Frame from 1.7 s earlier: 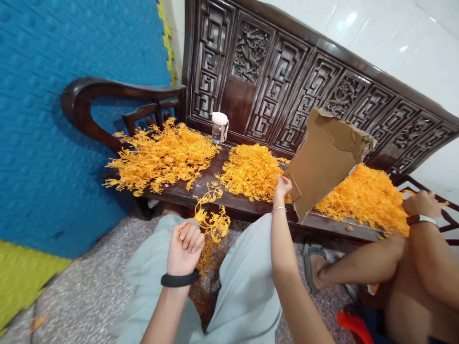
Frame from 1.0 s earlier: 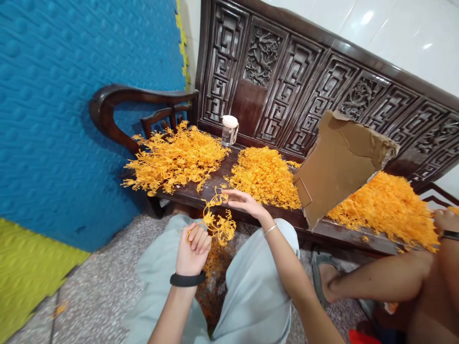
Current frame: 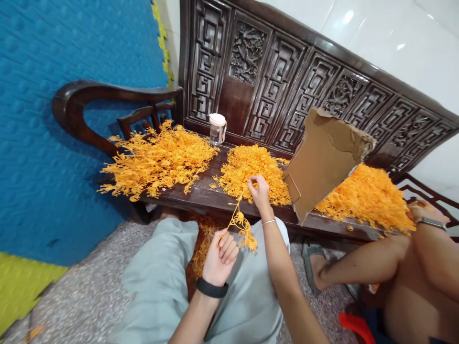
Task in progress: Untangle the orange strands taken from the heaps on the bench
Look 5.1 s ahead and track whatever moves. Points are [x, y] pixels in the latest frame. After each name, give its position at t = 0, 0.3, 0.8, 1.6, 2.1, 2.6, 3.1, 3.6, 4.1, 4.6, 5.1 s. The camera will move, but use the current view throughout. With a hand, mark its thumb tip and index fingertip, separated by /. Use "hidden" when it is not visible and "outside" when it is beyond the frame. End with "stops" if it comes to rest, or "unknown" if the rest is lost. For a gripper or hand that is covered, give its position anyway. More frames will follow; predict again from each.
orange branched plastic strand: [241, 226] [243, 225] [215, 220] [214, 222] [211, 221] [208, 223] [214, 225] [243, 241] [215, 229] [212, 226] [211, 226]
left hand: [225, 231]/[216, 248] [226, 230]/[218, 249] [196, 231]/[185, 250] [192, 231]/[182, 247] [189, 230]/[180, 247] [186, 230]/[177, 247] [194, 231]/[183, 249] [216, 239]/[206, 260] [191, 232]/[181, 250] stops
right hand: [250, 182]/[248, 182] [252, 178]/[250, 178] [274, 176]/[275, 176] [272, 176]/[272, 174] [225, 199]/[219, 193] [215, 199]/[210, 196] [233, 185]/[233, 190] [285, 174]/[283, 176] [272, 176]/[275, 176] [242, 186]/[240, 190] [205, 217]/[200, 212]

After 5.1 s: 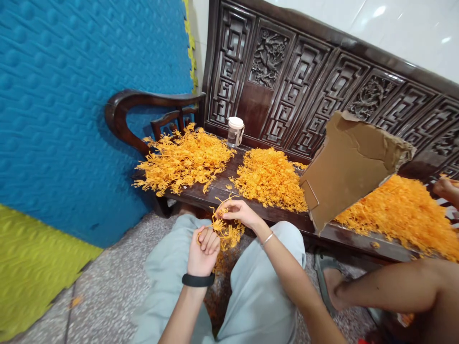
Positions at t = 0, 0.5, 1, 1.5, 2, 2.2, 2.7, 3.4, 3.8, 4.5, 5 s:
orange branched plastic strand: [227, 226] [227, 227] [251, 232] [225, 222] [225, 222] [224, 221] [224, 222] [230, 222] [249, 225] [247, 241] [226, 222]
left hand: [206, 227]/[198, 243] [208, 228]/[199, 243] [230, 232]/[221, 250] [201, 228]/[191, 245] [203, 228]/[194, 244] [204, 227]/[196, 243] [206, 226]/[199, 240] [214, 226]/[206, 241] [238, 228]/[230, 244] [226, 234]/[216, 250] [208, 228]/[199, 243]
right hand: [224, 217]/[219, 212] [240, 194]/[241, 197] [265, 184]/[266, 190] [293, 178]/[291, 182] [283, 180]/[287, 179] [257, 189]/[255, 190] [227, 209]/[225, 205] [238, 198]/[238, 200] [256, 191]/[254, 195] [302, 183]/[301, 182] [288, 181]/[291, 180]

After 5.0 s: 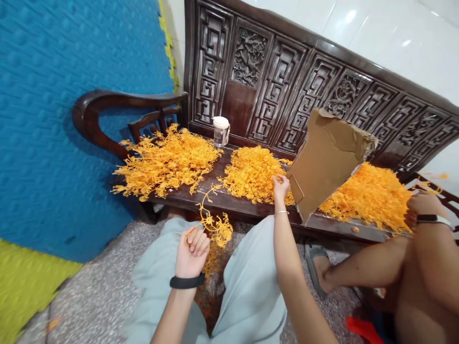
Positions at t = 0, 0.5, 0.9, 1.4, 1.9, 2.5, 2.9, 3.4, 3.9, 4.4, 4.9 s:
orange branched plastic strand: [214, 221] [210, 221] [210, 222] [210, 220] [212, 217] [231, 214] [235, 232] [221, 225] [212, 221] [210, 223] [212, 210]
left hand: [196, 229]/[187, 244] [189, 229]/[180, 246] [191, 228]/[182, 244] [194, 227]/[186, 241] [201, 227]/[193, 239] [227, 225]/[220, 240] [218, 235]/[209, 250] [202, 231]/[193, 246] [190, 231]/[182, 246] [187, 230]/[179, 244] [200, 230]/[193, 244]
right hand: [274, 177]/[278, 176] [277, 178]/[279, 176] [250, 185]/[247, 186] [210, 220]/[208, 221] [222, 201]/[225, 203] [239, 189]/[240, 194] [282, 175]/[281, 176] [278, 175]/[279, 175] [263, 173]/[261, 176] [225, 215]/[224, 212] [231, 190]/[231, 191]

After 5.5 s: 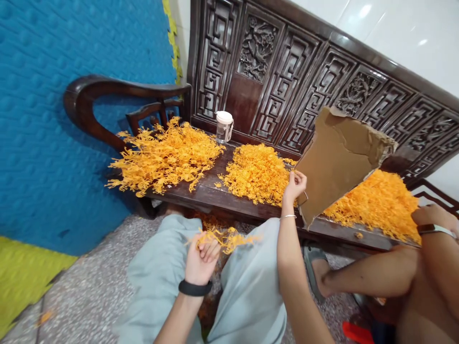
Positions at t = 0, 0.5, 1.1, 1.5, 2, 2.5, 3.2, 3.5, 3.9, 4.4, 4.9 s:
orange branched plastic strand: [229, 240] [223, 232] [216, 230] [209, 227] [210, 223] [241, 253] [236, 241] [230, 235] [213, 228] [209, 221] [234, 227]
left hand: [205, 234]/[196, 252] [201, 232]/[193, 247] [193, 230]/[185, 246] [186, 230]/[177, 247] [186, 229]/[176, 245] [221, 239]/[213, 257] [216, 235]/[208, 251] [209, 233]/[201, 248] [188, 230]/[181, 246] [181, 228]/[174, 246] [222, 237]/[214, 255]
right hand: [293, 172]/[295, 172] [284, 165]/[284, 165] [276, 166]/[273, 169] [231, 208]/[225, 204] [231, 205]/[232, 204] [277, 168]/[275, 167] [282, 161]/[282, 160] [281, 165]/[282, 164] [232, 215]/[224, 204] [226, 204]/[225, 206] [259, 177]/[256, 182]

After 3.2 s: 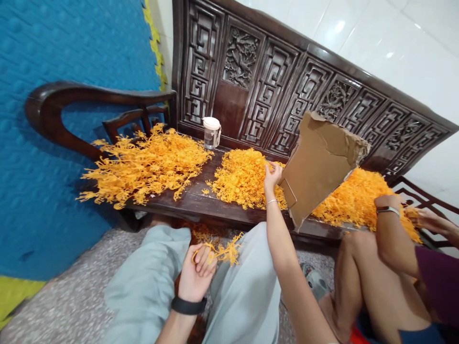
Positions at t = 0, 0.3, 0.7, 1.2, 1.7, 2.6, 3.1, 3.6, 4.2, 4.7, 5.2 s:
orange branched plastic strand: [224, 250] [217, 244] [200, 238] [195, 231] [222, 236] [219, 253] [211, 245] [183, 241] [198, 226] [214, 243] [207, 246]
left hand: [203, 245]/[193, 264] [195, 243]/[186, 261] [172, 243]/[164, 261] [165, 241]/[156, 262] [209, 247]/[200, 268] [198, 246]/[188, 264] [186, 244]/[176, 262] [156, 247]/[148, 263] [187, 243]/[177, 261] [195, 246]/[187, 267] [186, 246]/[176, 264]
right hand: [270, 165]/[271, 164] [269, 170]/[270, 168] [220, 223]/[211, 212] [213, 212]/[213, 214] [248, 182]/[245, 187] [262, 173]/[263, 172] [260, 173]/[259, 172] [208, 230]/[197, 224] [212, 197]/[213, 198] [272, 173]/[271, 173] [262, 170]/[259, 172]

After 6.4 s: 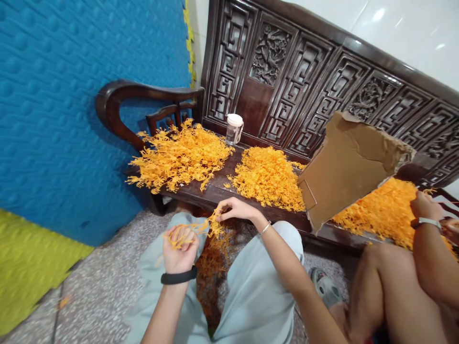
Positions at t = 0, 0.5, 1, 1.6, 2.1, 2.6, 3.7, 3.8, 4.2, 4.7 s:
orange branched plastic strand: [202, 227] [202, 225] [228, 223] [228, 232] [221, 230] [213, 230] [208, 229] [207, 230] [201, 229] [202, 226]
left hand: [179, 226]/[172, 242] [182, 226]/[175, 242] [218, 232]/[211, 249] [209, 230]/[202, 244] [201, 229]/[193, 244] [190, 228]/[182, 243] [189, 227]/[179, 242] [187, 226]/[178, 242] [183, 227]/[175, 242] [182, 230]/[175, 243]
right hand: [216, 221]/[217, 218] [212, 211]/[212, 210] [253, 179]/[252, 181] [287, 173]/[291, 171] [287, 172]/[290, 170] [287, 171]/[286, 169] [227, 229]/[214, 221] [221, 229]/[213, 224] [222, 218]/[218, 217] [220, 214]/[215, 212]

